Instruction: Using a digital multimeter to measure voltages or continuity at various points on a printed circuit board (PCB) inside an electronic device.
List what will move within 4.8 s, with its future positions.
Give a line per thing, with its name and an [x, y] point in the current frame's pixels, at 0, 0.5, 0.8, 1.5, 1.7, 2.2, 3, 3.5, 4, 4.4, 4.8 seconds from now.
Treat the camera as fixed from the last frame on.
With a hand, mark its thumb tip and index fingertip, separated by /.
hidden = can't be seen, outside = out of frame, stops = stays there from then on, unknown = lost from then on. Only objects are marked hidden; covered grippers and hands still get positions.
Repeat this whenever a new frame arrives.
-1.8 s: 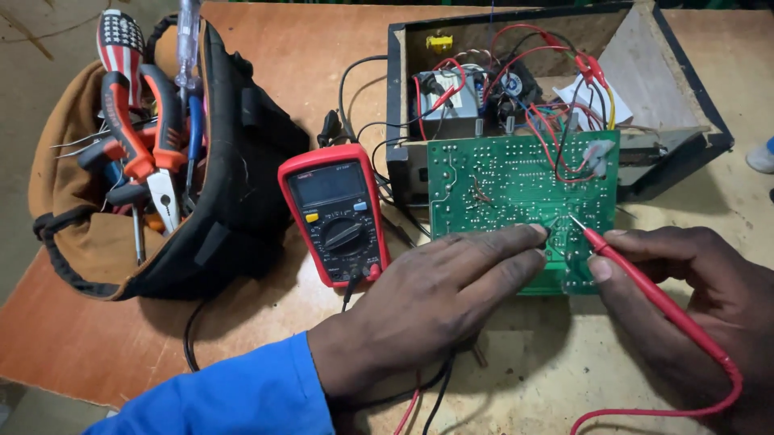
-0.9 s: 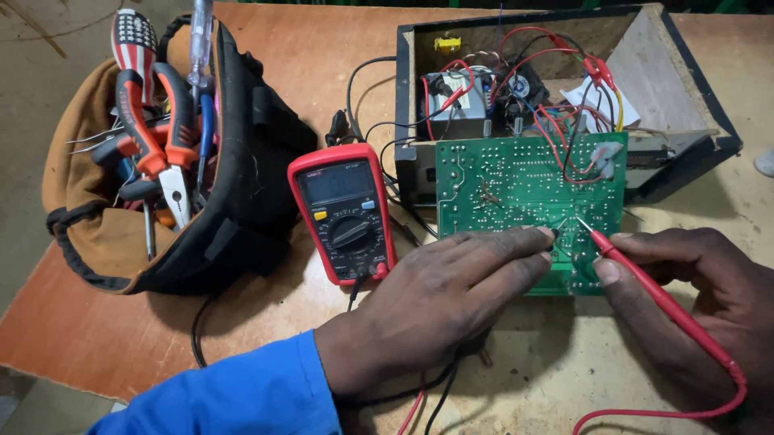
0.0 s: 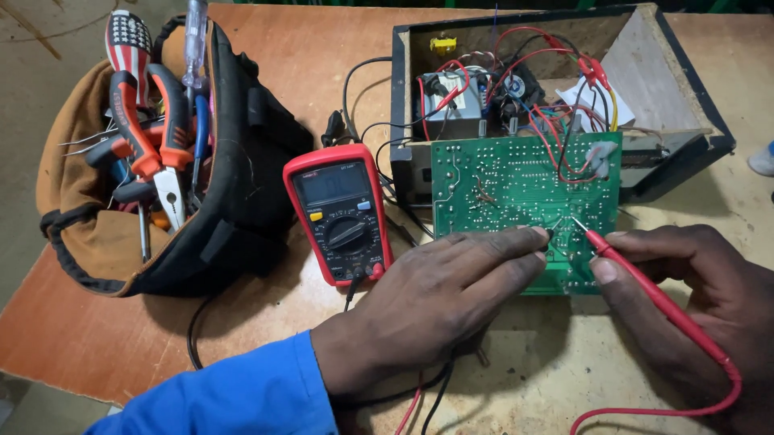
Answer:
red multimeter probe: [648, 289] [649, 289] [648, 290] [679, 246] [676, 236] [678, 234] [678, 236] [684, 232] stops
left hand: [510, 291]/[541, 256] [506, 297]/[542, 256] [510, 293]/[543, 256] [526, 296]/[563, 264] [530, 292]/[559, 261] [533, 290]/[559, 262] stops
right hand: [602, 262]/[617, 242] [603, 265]/[617, 245] [602, 264]/[616, 244] [630, 237]/[619, 209] [637, 227]/[621, 202] [638, 228]/[614, 206] [637, 227]/[614, 209] [646, 221]/[627, 202] [644, 222]/[622, 206] stops

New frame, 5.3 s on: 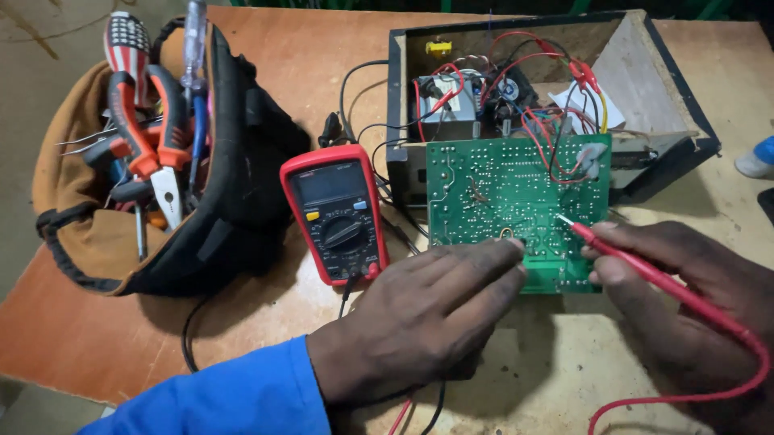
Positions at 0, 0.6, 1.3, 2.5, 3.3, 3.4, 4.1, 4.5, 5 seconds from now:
red multimeter probe: [653, 275] [627, 280] [627, 282] [621, 279] [620, 279] [620, 279] [597, 284] stops
black multimeter probe: hidden [515, 236] [516, 236] [513, 234] [513, 233] [513, 233] [493, 238] stops
left hand: [495, 304]/[519, 273] [490, 293]/[511, 262] [492, 291]/[510, 260] [492, 291]/[506, 261] [490, 291]/[506, 261] [492, 290]/[506, 261] [468, 297]/[488, 262] [476, 285]/[488, 262] [478, 284]/[489, 259]
right hand: [607, 267]/[598, 229] [587, 275]/[574, 236] [589, 280]/[569, 239] [583, 274]/[566, 234] [581, 273]/[563, 232] [580, 275]/[564, 233] [564, 292]/[552, 242] [566, 287]/[552, 237] [567, 285]/[547, 234]

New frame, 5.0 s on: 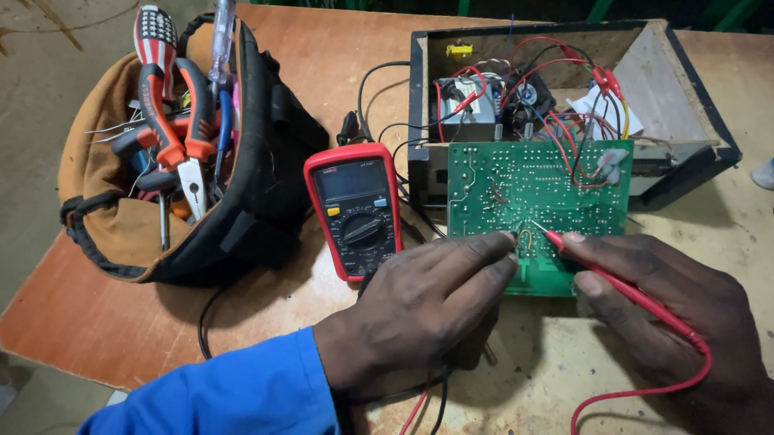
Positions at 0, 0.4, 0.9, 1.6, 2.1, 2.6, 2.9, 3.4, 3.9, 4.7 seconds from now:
red multimeter probe: [617, 284] [617, 284] [660, 242] [643, 235] [640, 232] [638, 234] [645, 233] [647, 233] [646, 233] [646, 241]
left hand: [498, 282]/[510, 259] [496, 308]/[513, 264] [500, 306]/[524, 267] [503, 292]/[526, 268] [499, 287]/[521, 269] [501, 287]/[523, 266] [501, 288]/[523, 270] [506, 285]/[523, 269] [501, 287]/[522, 270] [503, 298]/[516, 270]
right hand: [585, 287]/[567, 236] [585, 288]/[568, 239] [613, 226]/[599, 212] [594, 225]/[579, 212] [589, 225]/[573, 214] [587, 225]/[569, 214] [597, 223]/[582, 211] [598, 221]/[585, 211] [598, 222]/[583, 212] [593, 229]/[581, 215]

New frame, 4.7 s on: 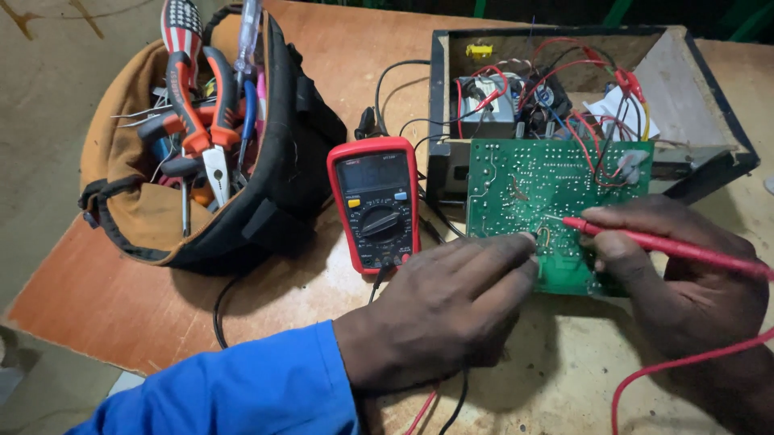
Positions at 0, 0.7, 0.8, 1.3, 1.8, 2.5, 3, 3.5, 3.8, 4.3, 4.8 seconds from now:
red multimeter probe: [657, 243] [616, 267] [616, 268] [613, 267] [613, 267] [611, 271] [607, 272] [606, 274] [613, 259] [609, 228] [609, 230]
black multimeter probe: [535, 236] [511, 235] [512, 232] hidden hidden hidden hidden hidden hidden hidden hidden
left hand: [516, 294]/[529, 267] [496, 292]/[508, 264] [496, 285]/[508, 259] [498, 293]/[507, 268] [497, 293]/[504, 264] [493, 283]/[505, 263] [493, 283]/[505, 266] [494, 286]/[507, 266] [492, 294]/[511, 269] [490, 282]/[498, 269] [495, 285]/[503, 267]
right hand: [604, 230]/[593, 216] [562, 255]/[564, 231] [563, 256]/[561, 233] [563, 254]/[563, 232] [562, 257]/[563, 233] [560, 261]/[558, 235] [559, 260]/[555, 235] [557, 259]/[554, 234] [558, 249]/[560, 214] [556, 225]/[542, 203] [553, 229]/[540, 213]

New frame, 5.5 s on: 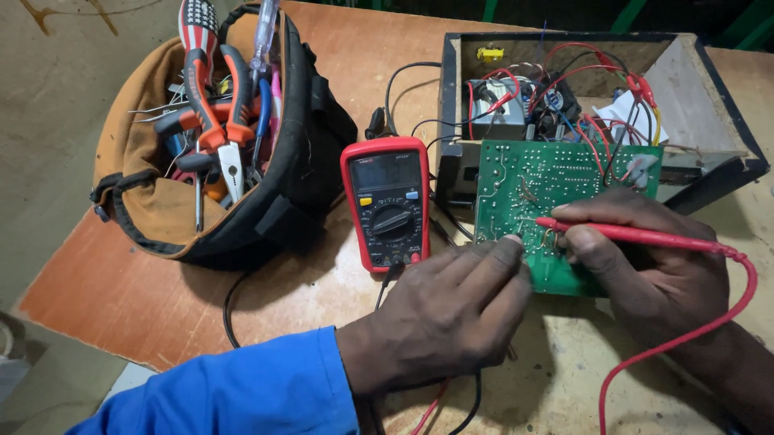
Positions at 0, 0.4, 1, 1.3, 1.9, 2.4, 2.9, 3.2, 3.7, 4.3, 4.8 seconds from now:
red multimeter probe: [626, 233] [625, 234] [623, 235] [623, 239] [695, 268] [661, 285] [660, 285] [658, 279] [654, 283] [668, 292] [657, 303]
black multimeter probe: hidden hidden hidden hidden [504, 216] [484, 216] [501, 245] hidden hidden hidden hidden
left hand: [510, 283]/[518, 275] [514, 279]/[518, 270] [510, 282]/[518, 270] [513, 281]/[519, 271] [481, 269]/[496, 245] [465, 260]/[476, 241] [478, 286]/[490, 270] [504, 279]/[521, 260] [525, 271]/[544, 255] [527, 266]/[538, 252] [515, 276]/[524, 272]
right hand: [575, 228]/[560, 215] [574, 228]/[559, 214] [570, 230]/[559, 215] [567, 232]/[556, 214] [642, 247]/[628, 223] [620, 294]/[615, 274] [629, 282]/[609, 237] [621, 272]/[610, 231] [618, 279]/[611, 233] [631, 282]/[622, 241] [618, 299]/[614, 265]

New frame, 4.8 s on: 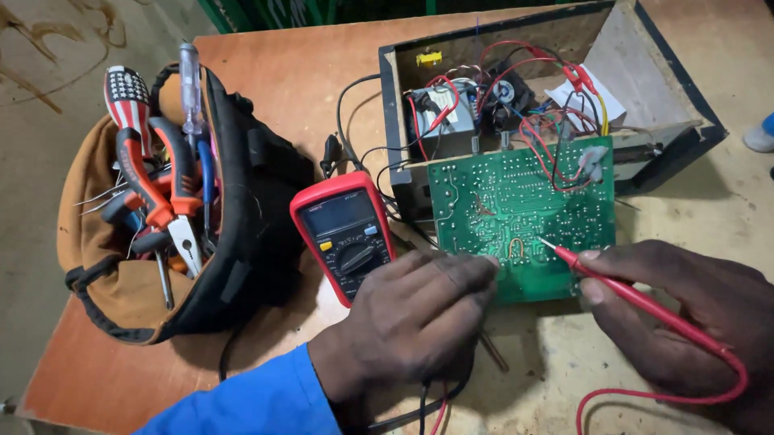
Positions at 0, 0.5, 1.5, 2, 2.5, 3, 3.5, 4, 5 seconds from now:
red multimeter probe: [631, 295] [619, 308] [614, 304] [637, 288] [646, 296] [581, 319] [568, 316] stops
black multimeter probe: hidden [499, 268] [497, 271] [498, 268] [482, 275] [466, 290] [465, 290] [465, 291] [473, 292]
left hand: [473, 308]/[488, 294] [487, 319]/[481, 317] [481, 315]/[484, 312] [484, 318]/[487, 303] [478, 339]/[471, 332] [486, 334]/[481, 331] [492, 335]/[476, 337] [492, 330]/[477, 336] [493, 339]/[485, 338]
right hand: [593, 296]/[584, 260] [574, 297]/[570, 283] [572, 297]/[568, 281] [600, 286]/[586, 257] [603, 302]/[587, 273] [560, 323]/[538, 288] [548, 321]/[530, 289] stops

